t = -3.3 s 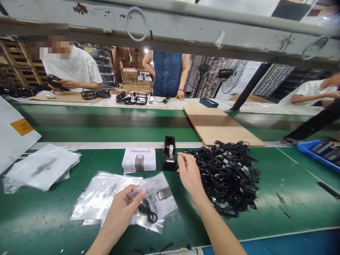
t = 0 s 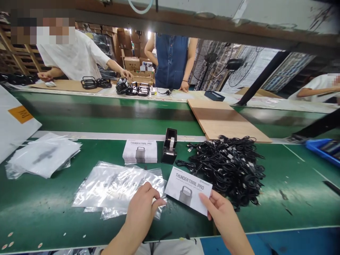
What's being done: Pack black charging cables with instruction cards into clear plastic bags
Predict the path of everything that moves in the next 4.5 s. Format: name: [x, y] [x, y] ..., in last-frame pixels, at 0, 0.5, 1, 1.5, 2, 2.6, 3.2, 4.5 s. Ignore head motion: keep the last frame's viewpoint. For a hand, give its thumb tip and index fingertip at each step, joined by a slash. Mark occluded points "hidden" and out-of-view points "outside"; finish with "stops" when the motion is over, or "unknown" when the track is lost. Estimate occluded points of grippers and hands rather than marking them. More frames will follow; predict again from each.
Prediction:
white instruction card: [188, 190] [188, 202] [182, 217] [137, 190] [128, 187] [128, 187] [136, 194] [142, 205]
clear plastic bag: [127, 189] [130, 191] [134, 191] [136, 194] [137, 193] [137, 193] [129, 197] [141, 201]
coiled black charging cable: hidden hidden hidden hidden [199, 174] [158, 200] [130, 188] [143, 208]
left hand: [164, 200]/[161, 203] [161, 197]/[161, 206] [163, 203]/[162, 203] [160, 200]/[160, 206] [154, 193]/[151, 199] [150, 194]/[149, 200] [114, 171]/[117, 171] [140, 181]/[140, 174]
right hand: [200, 192]/[196, 188] [197, 206]/[195, 199] [193, 219]/[188, 223] [159, 199]/[157, 204] [195, 171]/[198, 175] [166, 202]/[163, 207] [124, 187]/[127, 188] [154, 182]/[150, 175]

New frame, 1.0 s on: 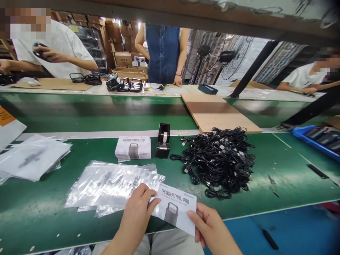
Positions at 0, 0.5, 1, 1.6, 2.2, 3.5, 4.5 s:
white instruction card: [175, 208] [129, 187] [120, 184] [120, 184] [128, 190] [135, 200] [134, 202]
clear plastic bag: [126, 188] [127, 190] [128, 189] [128, 189] [114, 193] [130, 197] [130, 196]
coiled black charging cable: hidden hidden [192, 166] [151, 194] [119, 185] [134, 204] [134, 204]
left hand: [157, 197]/[157, 197] [153, 194]/[153, 200] [147, 188]/[144, 194] [143, 189]/[142, 195] [102, 169]/[106, 169] [130, 177]/[131, 170] [118, 170]/[128, 167]
right hand: [186, 209]/[181, 213] [153, 193]/[151, 199] [188, 164]/[191, 167] [159, 195]/[156, 200] [112, 184]/[116, 185] [146, 177]/[141, 171] [156, 177]/[143, 181]

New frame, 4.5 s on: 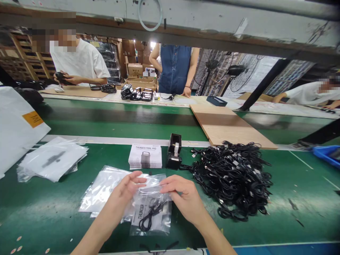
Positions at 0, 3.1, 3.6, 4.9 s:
white instruction card: [146, 154] [144, 154] [143, 154] [160, 209]
right hand: [170, 189]/[159, 192] [153, 162]/[151, 165] [143, 163]/[146, 155] [173, 199]/[167, 192]

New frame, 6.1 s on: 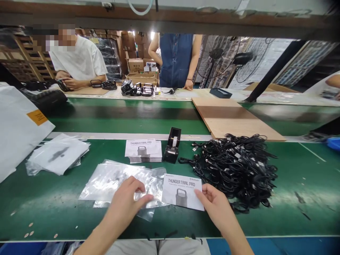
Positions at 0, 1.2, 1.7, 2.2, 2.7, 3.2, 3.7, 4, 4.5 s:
white instruction card: [183, 192] [187, 200] [192, 201] [190, 201] [181, 217] [175, 210] [137, 181] [132, 181] [132, 181]
clear plastic bag: [130, 186] [133, 186] [134, 187] [135, 187] [134, 188] [133, 186] [137, 186] [139, 186] [140, 187]
left hand: [147, 192]/[142, 192] [156, 194]/[155, 205] [157, 196]/[157, 199] [156, 192]/[157, 199] [159, 191]/[159, 197] [161, 198]/[161, 200] [159, 190]/[157, 198] [155, 187]/[152, 193] [152, 184]/[151, 188]
right hand: [194, 189]/[194, 192] [200, 203]/[200, 207] [204, 205]/[202, 205] [203, 206]/[201, 208] [192, 216]/[190, 220] [187, 208]/[187, 218] [161, 189]/[159, 194] [193, 162]/[190, 160] [171, 198]/[164, 190]

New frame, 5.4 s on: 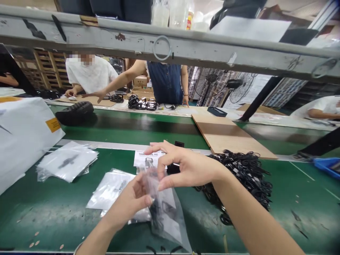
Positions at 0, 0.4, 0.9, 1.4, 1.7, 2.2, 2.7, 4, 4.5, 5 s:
white instruction card: [167, 211] [168, 209] [170, 213] [170, 200] [173, 205] [170, 196] [164, 197] hidden hidden hidden
clear plastic bag: [165, 208] [164, 203] [171, 207] [171, 196] [174, 199] [169, 197] [162, 198] hidden hidden hidden
coiled black charging cable: [156, 211] [154, 208] [162, 215] [161, 201] [166, 206] [163, 204] [157, 206] hidden hidden hidden
left hand: [152, 192]/[154, 171] [154, 184]/[160, 183] [160, 191]/[164, 194] [162, 180]/[164, 182] [159, 186]/[165, 186] [163, 185]/[162, 191] [155, 186]/[150, 196] unknown
right hand: [161, 189]/[163, 186] [180, 193]/[176, 176] [183, 188]/[175, 190] [181, 185]/[181, 193] [187, 185]/[180, 183] [188, 166]/[184, 166] [177, 164]/[174, 168] unknown

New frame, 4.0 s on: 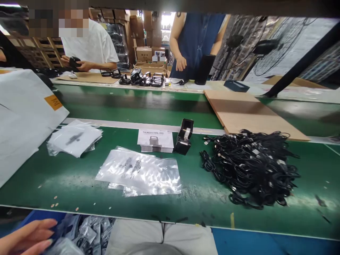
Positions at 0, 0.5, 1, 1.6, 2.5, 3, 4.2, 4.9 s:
white instruction card: [155, 139] [155, 139] [151, 133] [186, 171] [189, 181] [180, 198] [164, 178] [144, 168]
coiled black charging cable: [207, 160] [207, 160] [207, 160] [207, 160] [207, 160] [207, 160] [207, 160] [196, 158]

